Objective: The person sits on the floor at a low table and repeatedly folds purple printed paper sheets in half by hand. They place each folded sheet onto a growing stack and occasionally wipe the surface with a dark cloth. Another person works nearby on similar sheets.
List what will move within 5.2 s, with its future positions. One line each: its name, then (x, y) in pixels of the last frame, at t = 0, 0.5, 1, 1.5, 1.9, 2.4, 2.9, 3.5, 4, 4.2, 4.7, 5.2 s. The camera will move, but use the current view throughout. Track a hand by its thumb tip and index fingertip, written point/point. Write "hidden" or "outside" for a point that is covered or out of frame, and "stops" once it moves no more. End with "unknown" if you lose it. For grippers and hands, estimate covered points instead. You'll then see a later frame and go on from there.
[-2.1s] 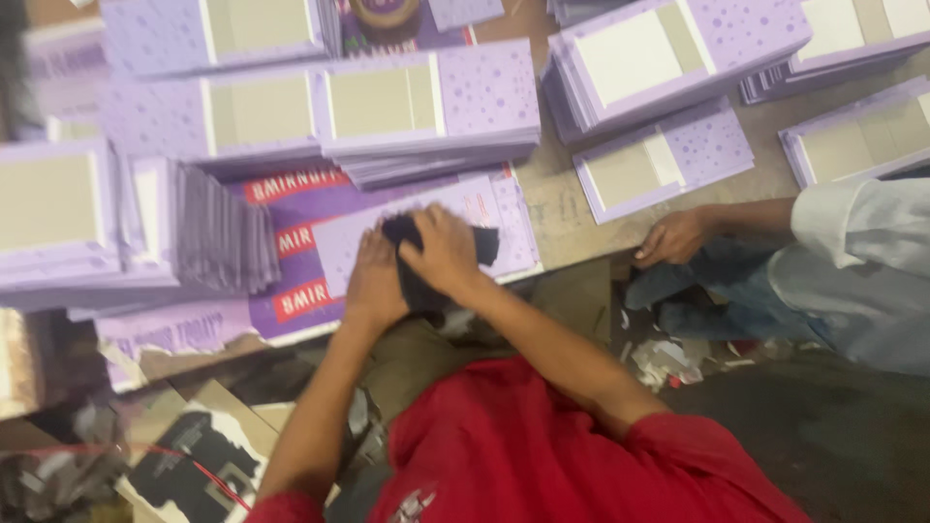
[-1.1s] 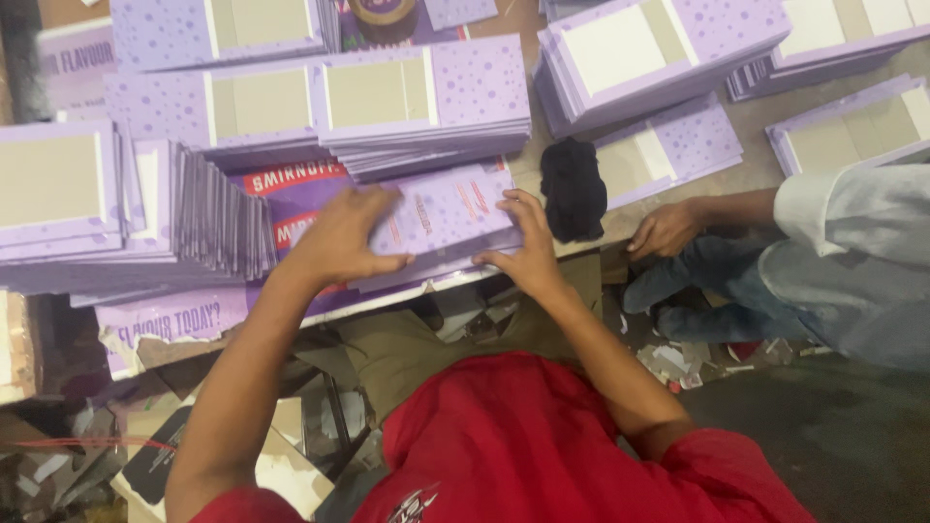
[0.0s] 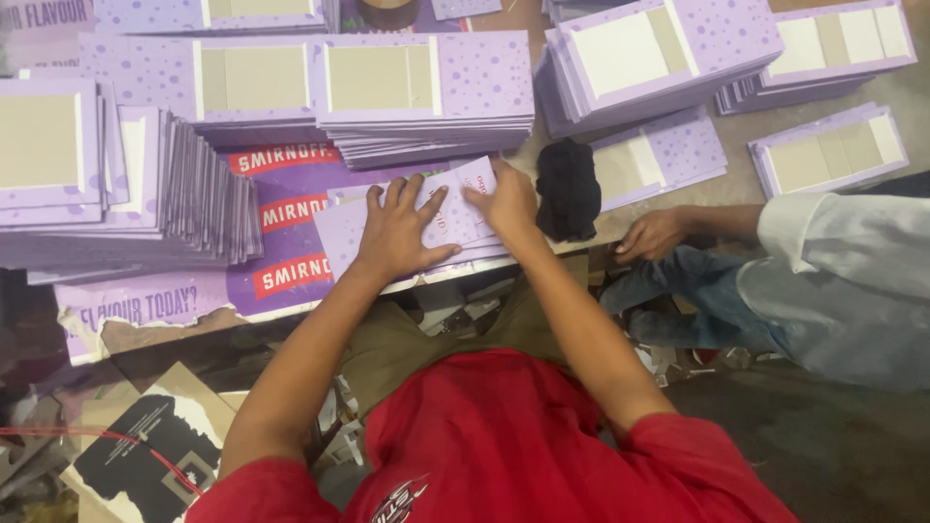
purple printed sheet: (410, 221) (412, 214) (415, 222) (408, 212) (403, 206) (413, 224) (431, 224) (428, 216) stops
left hand: (458, 250)/(443, 190) (440, 216)/(423, 185) (423, 209)/(415, 177) (440, 232)/(421, 179) (417, 159)/(391, 157) (413, 227)/(383, 227) (456, 270)/(463, 196) (467, 259)/(457, 189) (459, 260)/(461, 190) (465, 255)/(463, 194) (459, 257)/(458, 191) (467, 255)/(463, 192)
right hand: (465, 192)/(486, 166) (475, 198)/(488, 175) (440, 221)/(434, 182) (469, 216)/(466, 200) (461, 218)/(453, 199) (495, 201)/(481, 186) (480, 210)/(479, 191) (478, 206)/(496, 167) (482, 207)/(494, 183) (483, 205)/(497, 177) (478, 203)/(504, 164) (476, 202)/(492, 166)

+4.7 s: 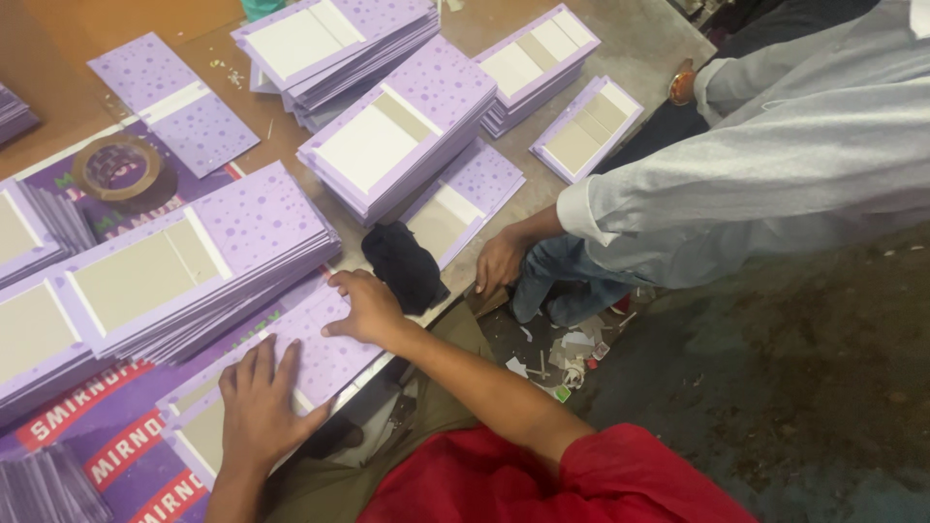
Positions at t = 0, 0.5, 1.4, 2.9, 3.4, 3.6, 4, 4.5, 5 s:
left hand: (329, 403)/(292, 344) (335, 396)/(296, 341) (336, 392)/(296, 338) (334, 396)/(289, 338) (334, 395)/(299, 340) (322, 381)/(283, 346) (284, 367)/(254, 350) (279, 355)/(242, 353) (331, 416)/(268, 355)
right hand: (324, 335)/(329, 285) (325, 332)/(321, 291) (319, 314)/(339, 280) (366, 353)/(371, 309) (339, 336)/(342, 311) (344, 330)/(341, 305) (334, 334)/(327, 305) (345, 365)/(355, 378) (339, 344)/(330, 344)

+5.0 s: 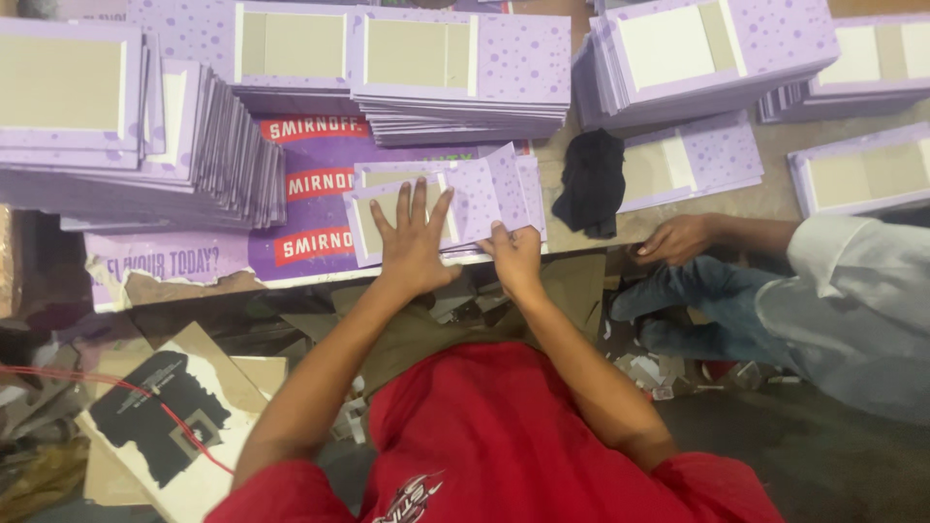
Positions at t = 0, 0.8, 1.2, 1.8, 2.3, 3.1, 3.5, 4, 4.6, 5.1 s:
purple printed sheet: (442, 212) (452, 65) stops
left hand: (458, 273)/(448, 192) (426, 125)/(456, 42) (432, 121)/(466, 27) (490, 250)/(481, 170) (493, 247)/(490, 183) (495, 244)/(492, 181) (493, 242)/(492, 182) (496, 244)/(487, 178) (463, 187)/(459, 175) (464, 227)/(449, 187)
right hand: (496, 223)/(486, 218) (519, 100)/(528, 120) (534, 141)/(554, 149) (508, 219)/(539, 196) (518, 187)/(537, 182) (510, 197)/(530, 188) (504, 223)/(524, 206) (501, 178)/(520, 162) (514, 209)/(520, 195) (501, 225)/(504, 202)

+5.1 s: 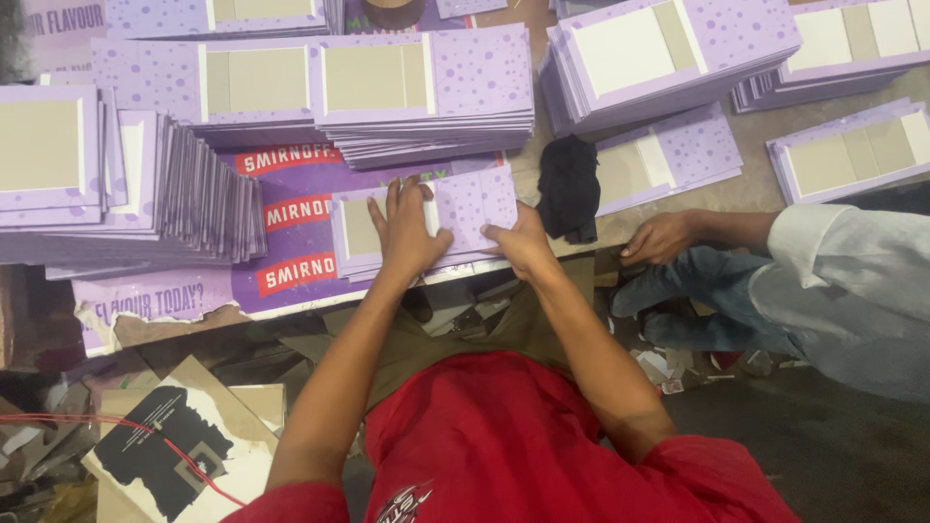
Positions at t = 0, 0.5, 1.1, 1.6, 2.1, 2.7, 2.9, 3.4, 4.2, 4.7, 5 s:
left hand: (445, 231)/(427, 192) (437, 176)/(419, 167) (441, 265)/(416, 210) (433, 234)/(426, 201) (429, 238)/(394, 178) (445, 273)/(440, 212) (459, 256)/(453, 193) (458, 255)/(451, 193) (434, 187)/(424, 158) (445, 225)/(425, 165) (422, 171)/(409, 160)
right hand: (483, 226)/(485, 202) (483, 227)/(485, 203) (482, 226)/(487, 196) (476, 226)/(475, 201) (476, 223)/(478, 198) (484, 208)/(496, 186) (480, 184)/(498, 172) (488, 241)/(514, 223) (473, 223)/(475, 192) stops

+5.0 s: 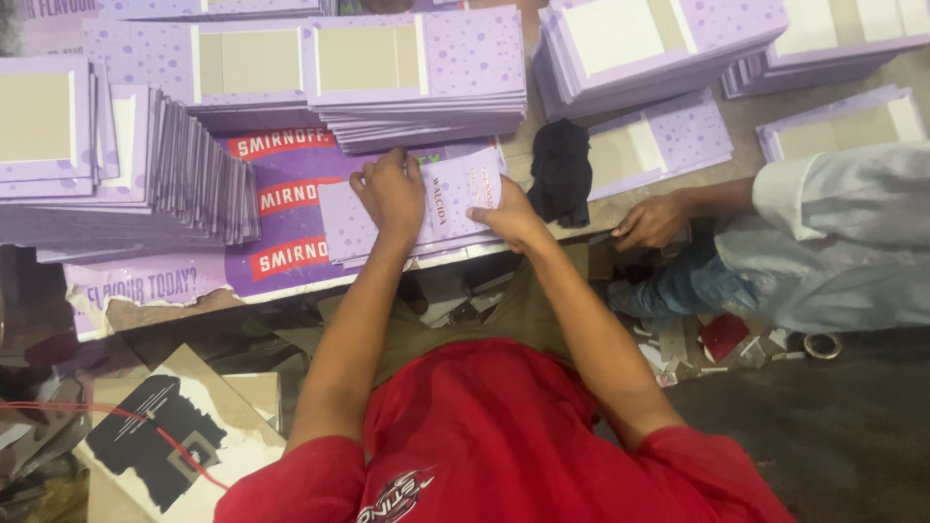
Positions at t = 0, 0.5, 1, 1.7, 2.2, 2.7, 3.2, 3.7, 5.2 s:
dark cloth: (559, 171) (559, 171) (557, 164) (430, 192) (423, 193) (464, 192) (422, 186) (462, 155) (524, 214)
left hand: (416, 161)/(404, 152) (415, 235)/(412, 199) (450, 259)/(427, 204) (452, 252)/(402, 178) (446, 248)/(405, 175) (451, 251)/(402, 167) (445, 254)/(402, 170) (454, 252)/(406, 167) (444, 259)/(407, 180)
right hand: (471, 214)/(472, 187) (481, 227)/(481, 211) (559, 197)/(585, 151) (433, 212)/(453, 165) (420, 225)/(438, 193) (457, 219)/(484, 189) (426, 218)/(445, 184) (454, 158)/(485, 136) (516, 230)/(547, 215)

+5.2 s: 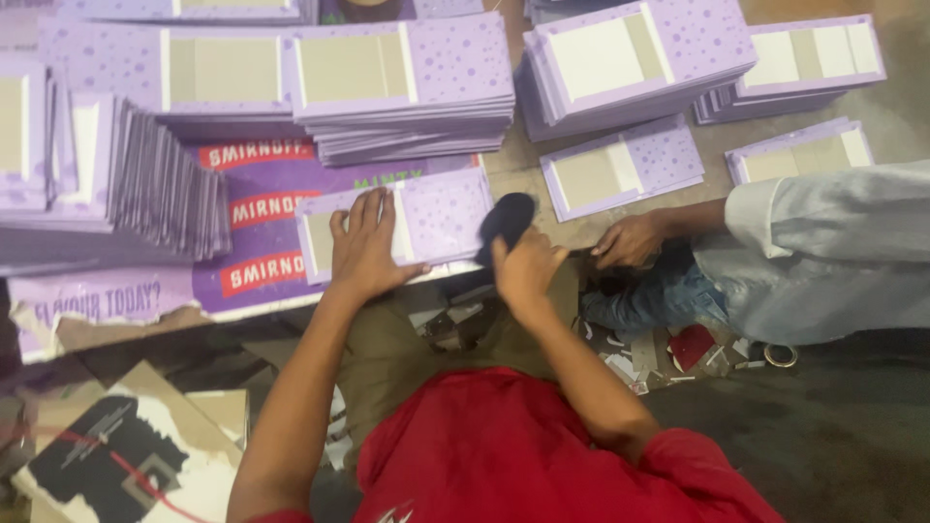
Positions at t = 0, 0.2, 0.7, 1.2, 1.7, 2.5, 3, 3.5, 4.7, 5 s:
dark cloth: (504, 227) (518, 221) (521, 223) (518, 225) (514, 220) (415, 196) (518, 209) (465, 245) (486, 193) (509, 189)
purple printed sheet: (395, 228) (397, 228) (404, 229) (411, 46) (403, 57) stops
purple printed sheet: hidden hidden hidden (405, 215) (405, 215) (398, 224) (400, 210) (394, 216) (384, 222) (378, 224)
left hand: (426, 273)/(387, 194) (428, 274)/(388, 190) (419, 274)/(417, 177) (421, 102)/outside (454, 160)/(459, 77) (415, 264)/(378, 172) (423, 242)/(400, 173) (425, 242)/(393, 170) (416, 279)/(375, 194) (396, 287)/(380, 190)
right hand: (496, 242)/(527, 227) (512, 235)/(539, 220) (511, 238)/(539, 228) (510, 236)/(537, 227) (506, 238)/(535, 225) (406, 202)/(430, 172) (514, 206)/(530, 201) (454, 264)/(478, 245) (480, 190)/(525, 173) (514, 205)/(538, 184)

